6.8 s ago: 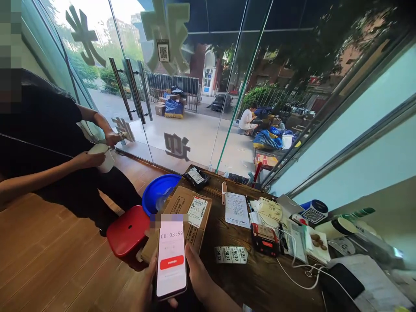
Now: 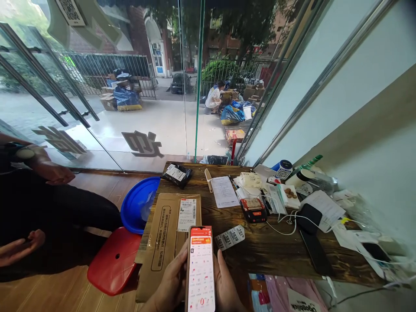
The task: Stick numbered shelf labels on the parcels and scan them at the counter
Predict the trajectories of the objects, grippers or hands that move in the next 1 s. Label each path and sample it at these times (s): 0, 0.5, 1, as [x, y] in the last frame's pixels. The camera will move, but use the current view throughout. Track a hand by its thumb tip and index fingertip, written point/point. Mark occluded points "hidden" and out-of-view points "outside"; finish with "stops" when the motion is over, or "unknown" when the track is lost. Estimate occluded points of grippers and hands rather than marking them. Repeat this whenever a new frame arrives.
left hand: [187, 248]/[195, 241] [184, 246]/[191, 250] [185, 245]/[191, 264]
right hand: [217, 248]/[191, 249] [212, 249]/[185, 259] [218, 252]/[187, 261]

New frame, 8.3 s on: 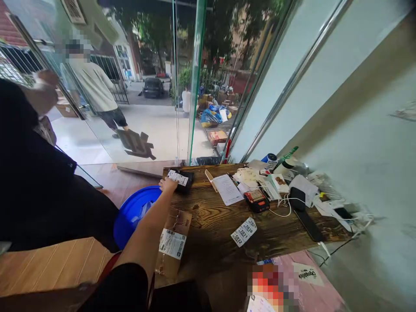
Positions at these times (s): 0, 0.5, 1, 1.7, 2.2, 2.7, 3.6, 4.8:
smartphone: hidden hidden [262, 272] [256, 271] [242, 280] [227, 265] hidden [172, 275]
small black plastic parcel: [179, 180] [193, 192] [218, 235] stops
left hand: [176, 180]/[170, 178] [189, 185]/[187, 187] [218, 253]/[221, 259] [201, 280]/[188, 277] [192, 284]/[182, 282] [189, 279]/[181, 278] [165, 252]/[144, 245] [150, 287]/[149, 273]

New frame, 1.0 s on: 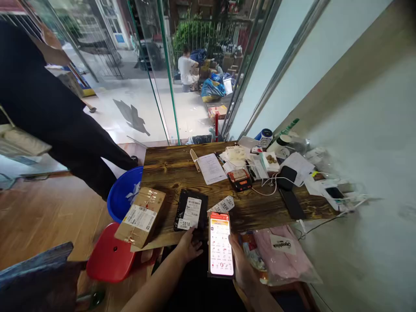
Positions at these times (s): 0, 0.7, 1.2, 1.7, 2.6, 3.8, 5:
smartphone: [221, 244] [214, 244] [199, 251] [187, 238] hidden [128, 246] [135, 245]
small taped cardboard box: [142, 216] [142, 216] [142, 216] [142, 216] [143, 214] [129, 212] [129, 212]
left hand: [192, 225]/[195, 230] [167, 247]/[159, 244] [161, 249]/[155, 247] [158, 245]/[154, 244] [139, 224]/[122, 217] [123, 250]/[124, 240] [114, 227]/[131, 225]
right hand: [228, 234]/[220, 225] [222, 240]/[216, 228] [207, 238]/[200, 235] [199, 226]/[189, 222] unknown

